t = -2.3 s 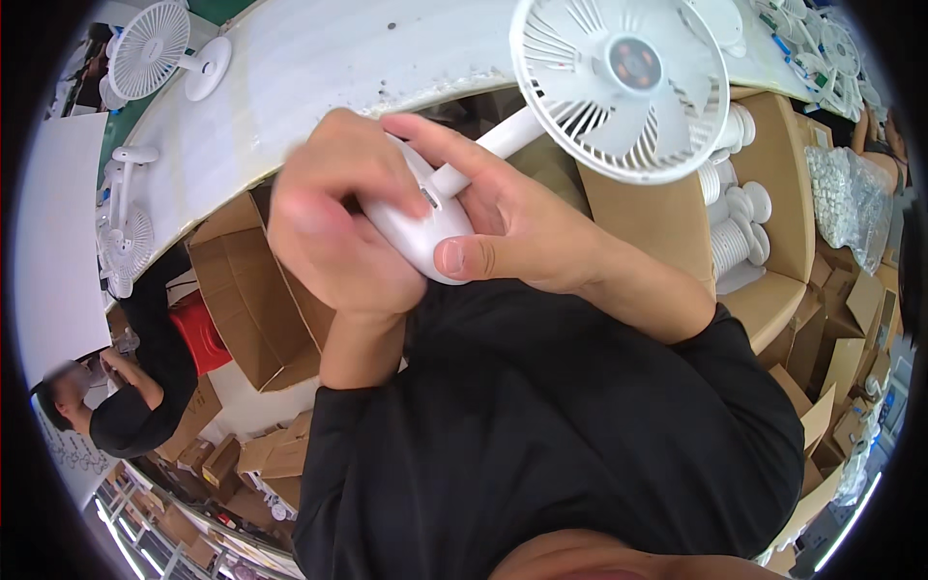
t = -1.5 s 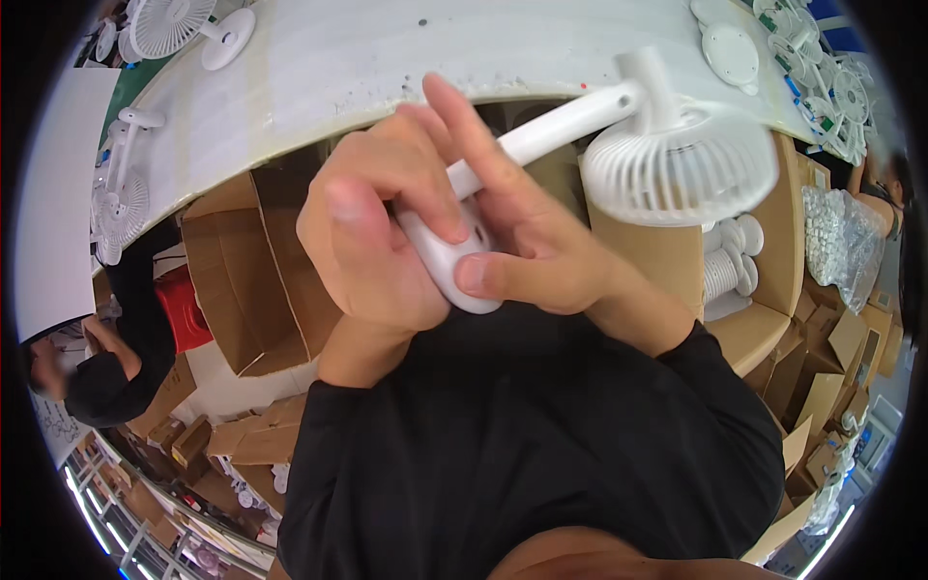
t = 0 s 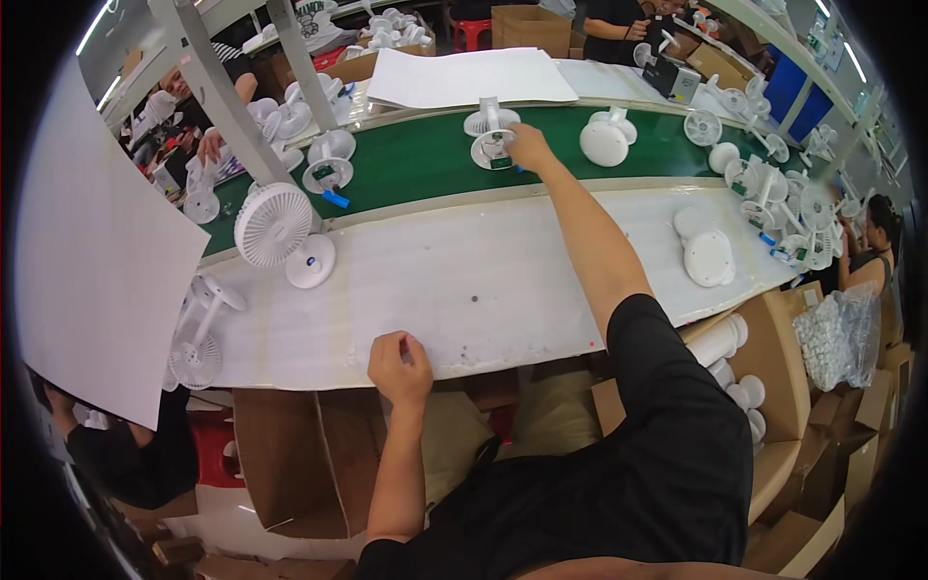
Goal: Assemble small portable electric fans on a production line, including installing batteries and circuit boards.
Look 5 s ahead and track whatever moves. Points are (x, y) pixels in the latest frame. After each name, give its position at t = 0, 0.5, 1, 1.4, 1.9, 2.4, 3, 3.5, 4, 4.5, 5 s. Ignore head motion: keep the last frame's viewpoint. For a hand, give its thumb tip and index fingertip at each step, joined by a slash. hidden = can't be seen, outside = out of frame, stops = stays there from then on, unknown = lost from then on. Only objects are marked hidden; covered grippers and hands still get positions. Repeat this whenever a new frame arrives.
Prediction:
white portable fan: (492, 139) (519, 285) (558, 358) (579, 386) (565, 380) (563, 372) (573, 380) (598, 371) (607, 349) stops
blue cylindrical battery: hidden (537, 359) (557, 408) (571, 446) (575, 440) (582, 428) (583, 433) (622, 409) (625, 397) (631, 409) (602, 345)
left hand: (406, 342)/(404, 337) (510, 342)/(485, 318) (560, 378)/(536, 359) (562, 387)/(548, 376) (547, 372)/(541, 367) (544, 361)/(542, 353) (544, 364)/(543, 349) (568, 368)/(573, 359) stops
right hand: (515, 147)/(505, 128) (546, 293)/(548, 274) (577, 394)/(608, 354) (611, 400)/(630, 365) (574, 365)/(566, 359) (573, 353)/(566, 341) (581, 357)/(576, 347) (591, 342)/(584, 340) (647, 393)/(648, 372) (646, 404)/(633, 377) (626, 351)/(630, 338)

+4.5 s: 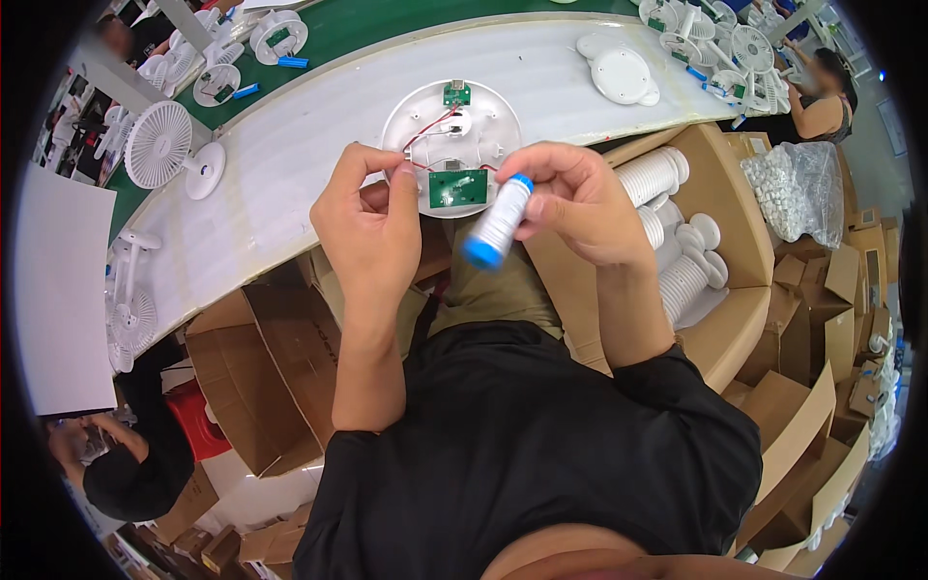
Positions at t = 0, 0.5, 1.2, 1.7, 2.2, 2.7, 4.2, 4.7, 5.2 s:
white portable fan: (451, 148) (444, 155) (443, 140) (440, 134) (441, 149) (423, 154) (410, 146) (423, 245) (411, 252)
blue cylindrical battery: (499, 222) (451, 152) (427, 153) (418, 151) (428, 162) hidden hidden hidden hidden
round white base cover: (622, 75) (622, 75) (619, 77) (639, 108) (625, 152) (458, 175) (408, 216) (392, 295) (379, 303)
left hand: (405, 173)/(407, 165) (407, 182)/(402, 171) (378, 178)/(380, 164) (372, 171)/(352, 130) (377, 187)/(348, 143) (403, 211)/(377, 169) (315, 181)/(374, 174) (311, 250)/(377, 260) (296, 244)/(362, 257)
right hand: (519, 212)/(490, 177) (486, 154)/(487, 137) (626, 76)/(639, 58) (639, 115)/(653, 79) (638, 155)/(643, 121) (486, 173)/(497, 111) (435, 240)/(434, 181) (431, 298)/(396, 224) (407, 319)/(369, 233)

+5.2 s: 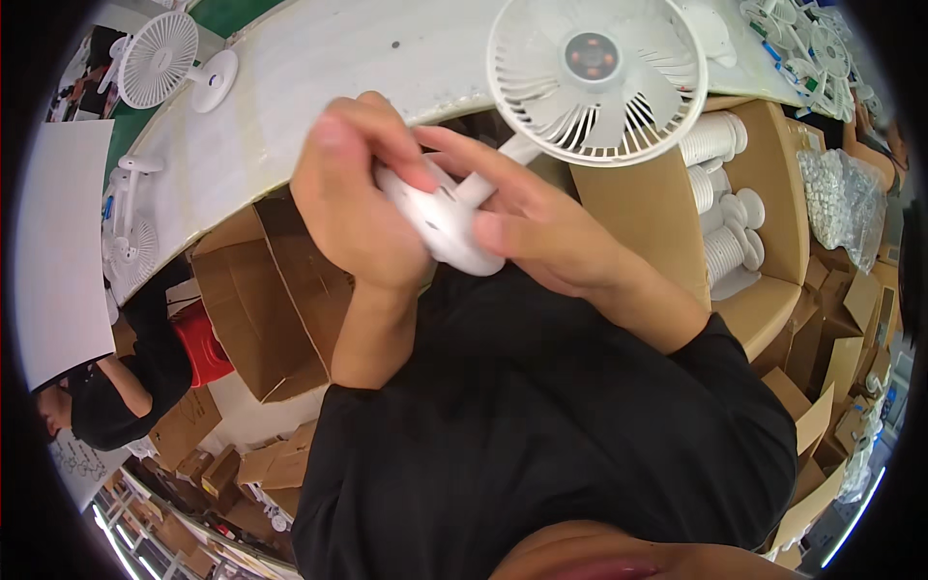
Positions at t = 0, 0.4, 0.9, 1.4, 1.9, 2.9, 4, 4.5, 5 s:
white portable fan: (508, 159) (530, 165) (545, 163) (527, 224) (522, 16) outside stops
white portable fan: outside outside outside outside outside outside (477, 45) (486, 139) (434, 111)
blue cylindrical battery: outside outside outside outside outside hidden (423, 92) (559, 88) (533, 136)
round white base cover: (432, 229) (430, 227) (413, 250) (412, 307) (483, 41) outside stops
left hand: (317, 141)/(409, 166) (332, 121)/(422, 154) (293, 158)/(431, 172) (277, 201)/(414, 201) (358, 30)/(391, 31) (304, 130)/(303, 125) (438, 119)/(395, 76) (523, 73)/(516, 55) (436, 126)/(415, 109)
right hand: (464, 254)/(414, 139) (468, 264)/(438, 129) (455, 309)/(433, 107) (467, 353)/(422, 164) (490, 85)/(499, 13) outside (562, 51)/(533, 23) (518, 128)/(477, 73) (466, 195)/(447, 132)

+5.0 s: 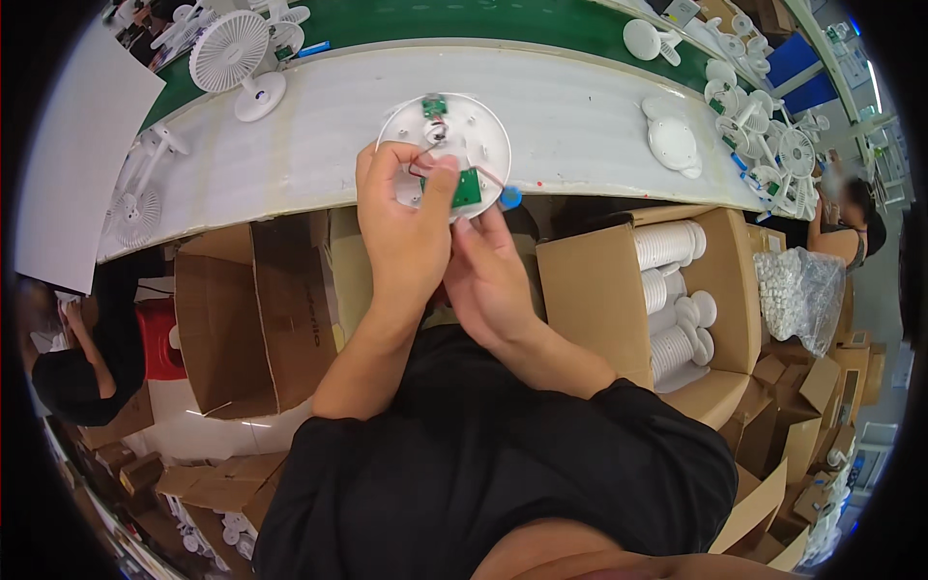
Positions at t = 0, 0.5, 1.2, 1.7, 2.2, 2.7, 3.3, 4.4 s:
white portable fan: (444, 154) (424, 170) (394, 166) (442, 147) (433, 159) (438, 158) (443, 145) (451, 170)
blue cylindrical battery: (509, 197) (473, 239) (463, 232) (491, 207) (486, 249) (463, 157) (456, 154) (453, 179)
left hand: (440, 169)/(428, 153) (398, 179)/(404, 161) (382, 180)/(372, 148) (401, 167)/(407, 157) (400, 179)/(404, 169) (411, 178)/(416, 166) (410, 167)/(413, 152) (412, 189)/(413, 177)
right hand: (449, 229)/(444, 181) (444, 162)/(419, 143) (407, 154)/(389, 139) (485, 139)/(477, 91) (495, 237)/(479, 209) (478, 157)/(479, 143) (473, 141)/(484, 143) (683, 169)/(688, 140)

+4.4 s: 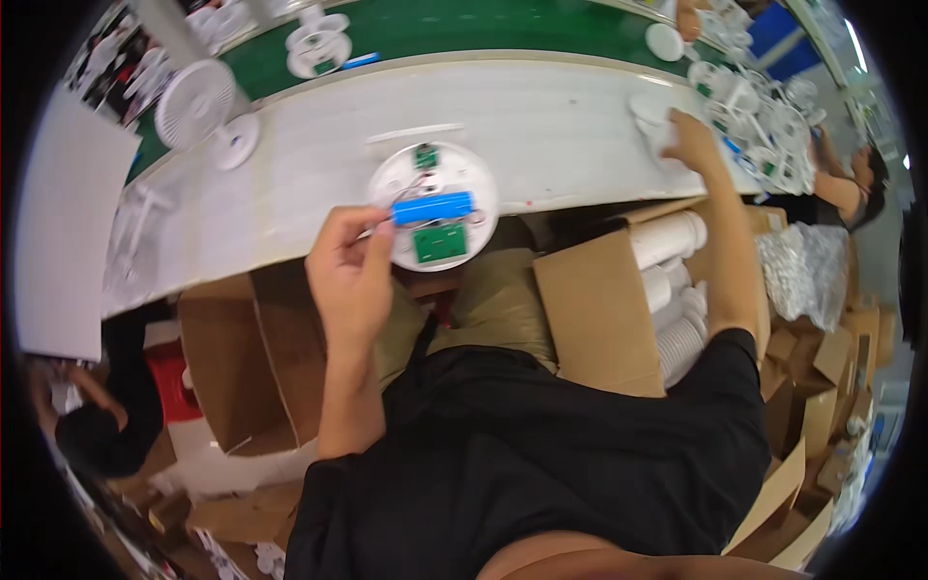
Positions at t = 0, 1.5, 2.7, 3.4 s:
white portable fan: (432, 203) (427, 182) (432, 191) (434, 195)
round white base cover: (664, 138) (444, 222) (444, 231) (445, 237)
left hand: (386, 228)/(385, 213) (418, 236)/(401, 202) (412, 231)/(401, 201) (423, 235)/(410, 210)
right hand: (667, 147)/(667, 116) (456, 220)/(452, 170) (462, 240)/(454, 196) (450, 233)/(449, 191)

